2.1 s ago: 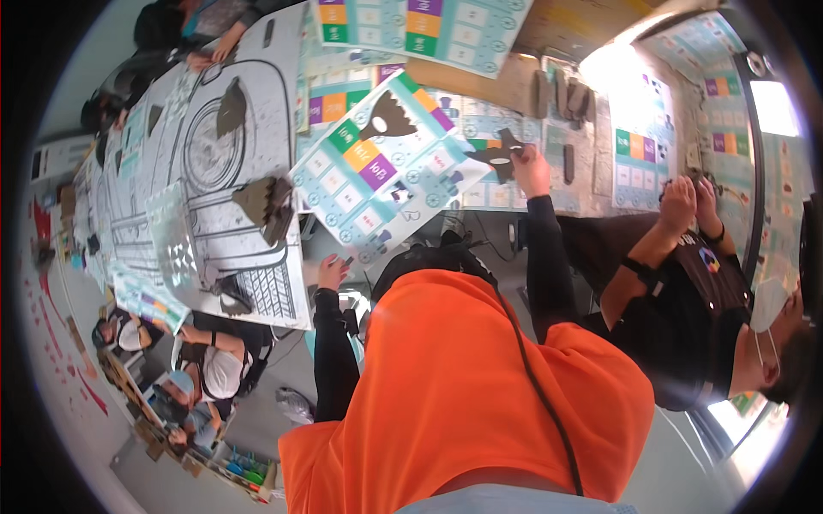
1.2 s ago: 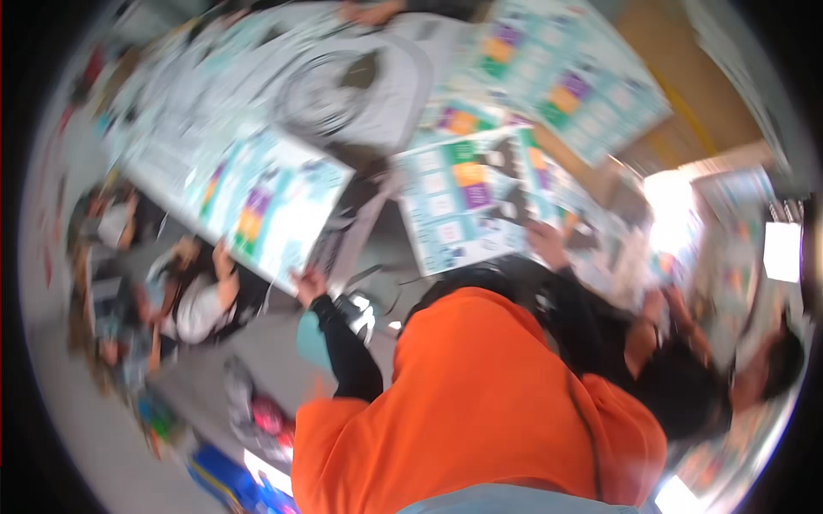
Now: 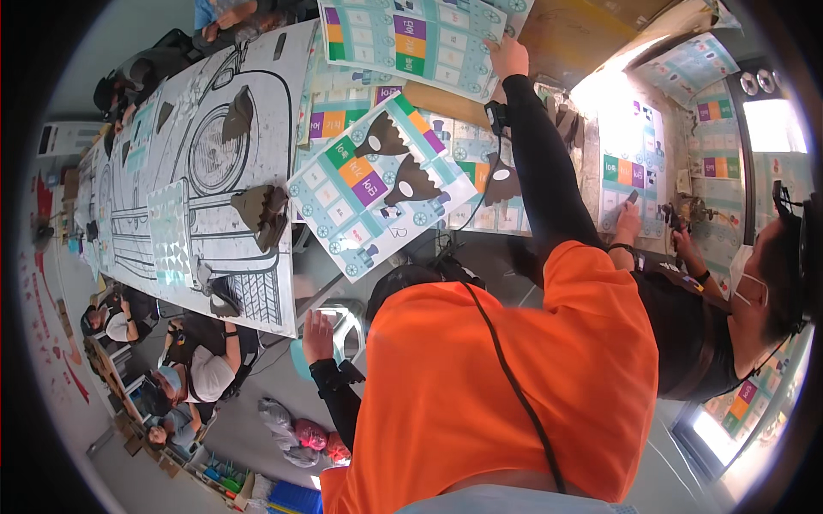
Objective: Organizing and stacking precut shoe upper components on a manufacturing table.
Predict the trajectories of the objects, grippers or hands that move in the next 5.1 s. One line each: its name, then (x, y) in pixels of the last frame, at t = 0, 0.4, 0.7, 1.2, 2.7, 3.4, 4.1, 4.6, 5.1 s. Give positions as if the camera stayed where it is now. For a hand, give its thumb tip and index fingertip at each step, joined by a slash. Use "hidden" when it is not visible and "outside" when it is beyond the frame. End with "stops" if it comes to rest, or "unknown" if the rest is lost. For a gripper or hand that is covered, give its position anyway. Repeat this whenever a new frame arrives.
brown shoe piece with white oval: (500, 181) (500, 181) (503, 179) (432, 179) (344, 195) stops
left hand: (308, 323)/(309, 310) (312, 312)/(315, 301) (315, 298)/(320, 288) (320, 296)/(325, 288) (261, 285)/(263, 279) (333, 307)/(338, 309) (350, 330)/(357, 334) (359, 294)/(364, 301) (329, 270)/(333, 276)
right hand: (486, 42)/(495, 42) (514, 102)/(524, 94) (513, 189)/(528, 178) (456, 181)/(454, 173) (490, 222)/(491, 223) (628, 177)/(627, 174) (588, 229)/(589, 224) (523, 213)/(523, 205) (458, 243)/(452, 235)

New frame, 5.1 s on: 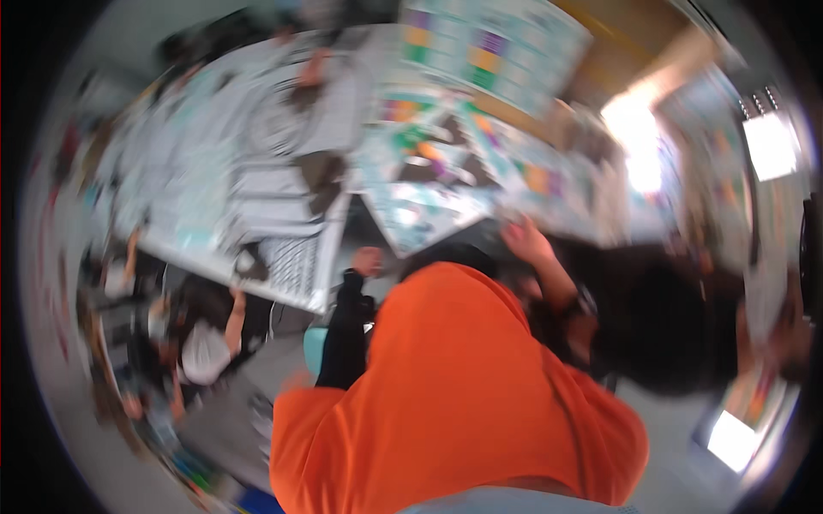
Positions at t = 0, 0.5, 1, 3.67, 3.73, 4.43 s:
teal train-print sheet with handwritten mark: (431, 177) (431, 177) (431, 177) (456, 177) (470, 175) (553, 161)
brown shoe piece with white oval: (418, 171) (418, 171) (418, 171) (430, 168) (444, 163) (529, 140)
brown shoe piece with white oval: (449, 131) (449, 131) (449, 131) (460, 127) (477, 126) (575, 118)
brown shoe piece with white oval: (475, 172) (475, 172) (475, 172) (481, 172) (498, 174) (579, 170)
left hand: (375, 251)/(377, 257) (449, 227)/(455, 230) (464, 259)/(467, 259) (349, 274)/(355, 274) (348, 269)/(354, 270) (357, 259)/(362, 259)
right hand: (513, 236)/(509, 227) (517, 301)/(516, 300) (524, 204)/(523, 180) (483, 223)/(483, 215) (492, 224)/(493, 215) (564, 218)/(565, 209)

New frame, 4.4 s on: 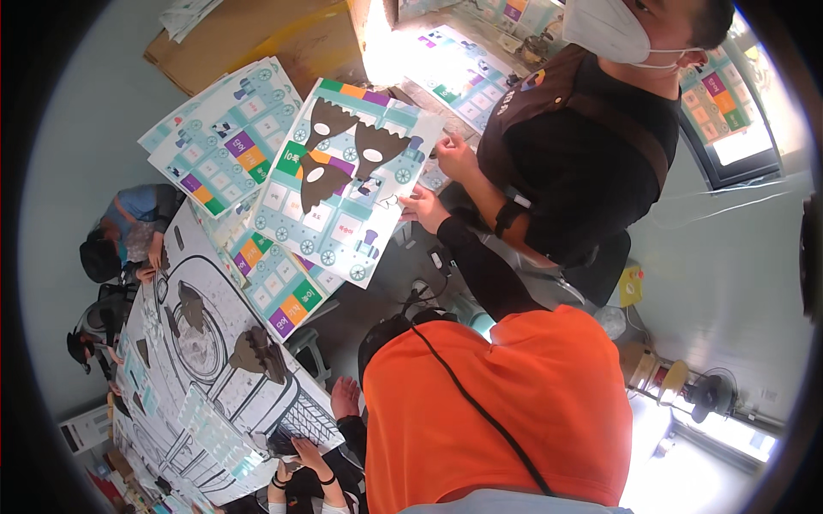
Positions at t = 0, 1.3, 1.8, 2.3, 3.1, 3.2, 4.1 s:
teal train-print sheet with handwritten mark: (345, 177) (357, 155) (350, 171) (335, 205) (342, 199) (372, 173) (439, 92)
brown shoe piece with white oval: (320, 182) (361, 136) (337, 156) (318, 200) (314, 201) (341, 166) (434, 86)
brown shoe piece with white oval: (329, 122) hidden (356, 108) (328, 147) (329, 142) (370, 113) (468, 81)
brown shoe piece with white oval: (377, 148) hidden (397, 138) (375, 174) (379, 170) (413, 151) (476, 108)
left hand: (336, 383)/(341, 377) (346, 391)/(352, 386) (348, 408)/(352, 402) (322, 247)/(314, 232) (350, 211)/(333, 168) (363, 197)/(354, 158) (289, 411)/(284, 396)
right hand: (401, 198)/(396, 190) (432, 129)/(406, 134) (398, 195)/(385, 189) (316, 253)/(333, 241) (382, 234)/(392, 226) (398, 223)/(398, 223) (468, 147)/(454, 143)

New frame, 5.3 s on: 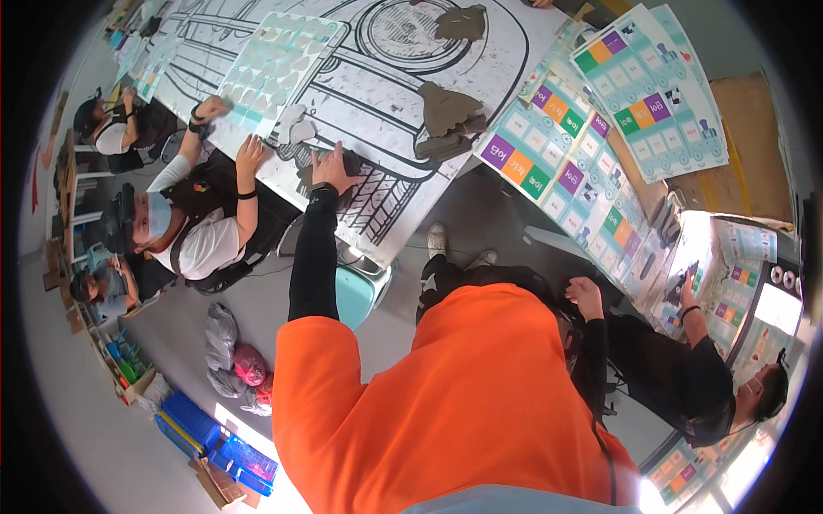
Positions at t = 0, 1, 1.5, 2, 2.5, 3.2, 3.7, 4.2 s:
stack of brown shoe pieces: (328, 170) (330, 176) (333, 175) (367, 199) (493, 252) (561, 219) (532, 157) (528, 154)
left hand: (357, 177)/(336, 143) (348, 182)/(341, 161) (348, 177)/(345, 160) (351, 175)/(343, 169) (479, 203)/(482, 189) (551, 194)/(547, 193) (532, 160)/(513, 137) (520, 162)/(503, 129)
right hand: (574, 284)/(571, 282) (614, 280)/(622, 275) (568, 287)/(565, 287) (548, 252)/(546, 246) (519, 230)/(502, 191) (568, 223)/(555, 204) (599, 233)/(596, 229) (600, 272)/(595, 270)

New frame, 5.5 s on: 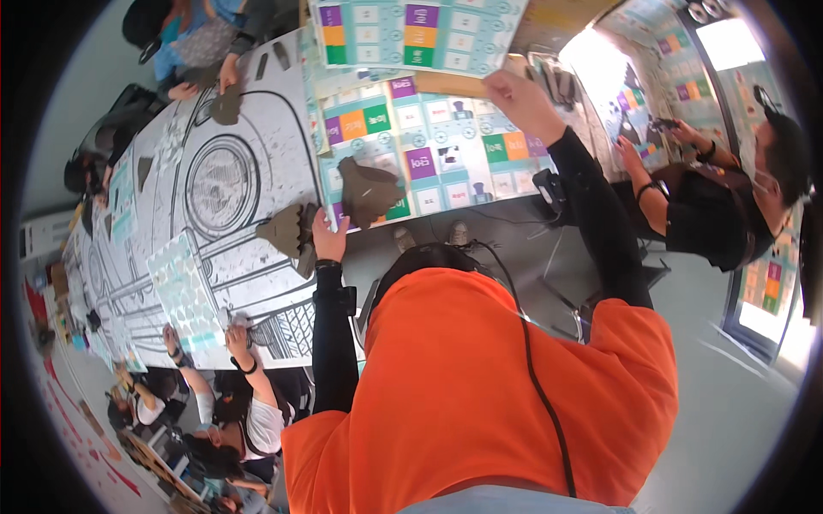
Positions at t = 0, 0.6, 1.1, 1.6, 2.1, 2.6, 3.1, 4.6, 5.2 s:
stack of brown shoe pieces: (368, 191) (364, 184) (370, 186) (370, 184) (371, 185) (366, 185) (366, 176) (293, 356) (315, 320)
left hand: (349, 216)/(322, 207) (374, 205)/(339, 194) (376, 202)/(350, 191) (380, 204)/(349, 192) (383, 200)/(357, 194) (384, 202)/(350, 173) (389, 196)/(343, 170) (301, 348)/(285, 361) (324, 306)/(289, 325)
right hand: (492, 100)/(489, 90) (381, 199)/(377, 157) (381, 196)/(371, 162) (382, 198)/(373, 163) (385, 202)/(377, 168) (376, 200)/(363, 157) (378, 178)/(370, 143) (447, 174)/(443, 168) (476, 155)/(471, 147)

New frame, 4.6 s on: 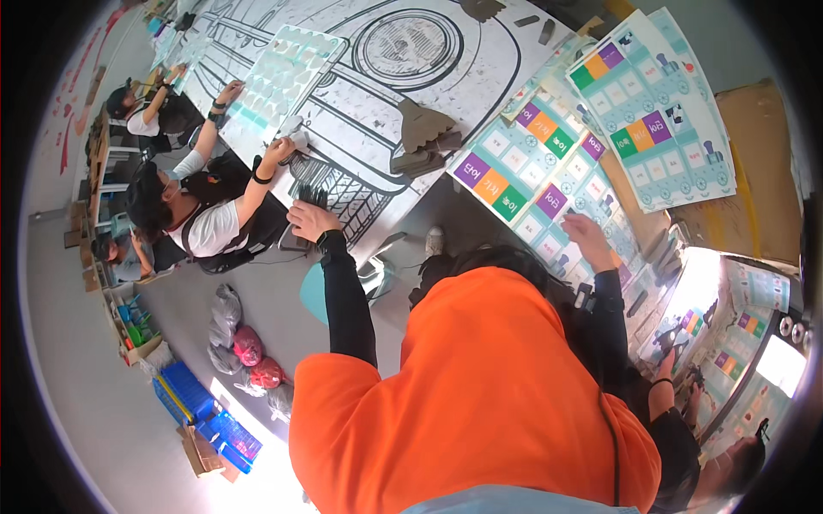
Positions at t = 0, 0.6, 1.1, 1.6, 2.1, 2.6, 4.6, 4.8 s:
teal train-print sheet with handwritten mark: (678, 328) (678, 328) (678, 328) (678, 328) (678, 328) (678, 328) (453, 97) (401, 61)
brown shoe piece with white oval: hidden hidden hidden hidden hidden hidden (392, 66) (330, 40)
brown shoe piece with white oval: hidden hidden hidden hidden hidden hidden (510, 99) (436, 57)
brown shoe piece with white oval: hidden hidden hidden hidden hidden hidden (483, 153) (409, 104)
stack of brown shoe pieces: (310, 209) (360, 206) stops
left hand: (320, 211)/(300, 205) (377, 205)/(336, 186) (393, 185)/(372, 157) (445, 189)/(444, 173) (423, 211)/(418, 199) (442, 208)/(435, 197) (338, 227)/(346, 212) (308, 258)/(313, 245)
right hand: (566, 226)/(566, 220) (601, 237)/(601, 229) (704, 264)/(699, 253) (660, 234)/(664, 233) (681, 178)/(691, 193) (680, 185)/(691, 196) (539, 185)/(544, 164) (465, 134)/(474, 113)

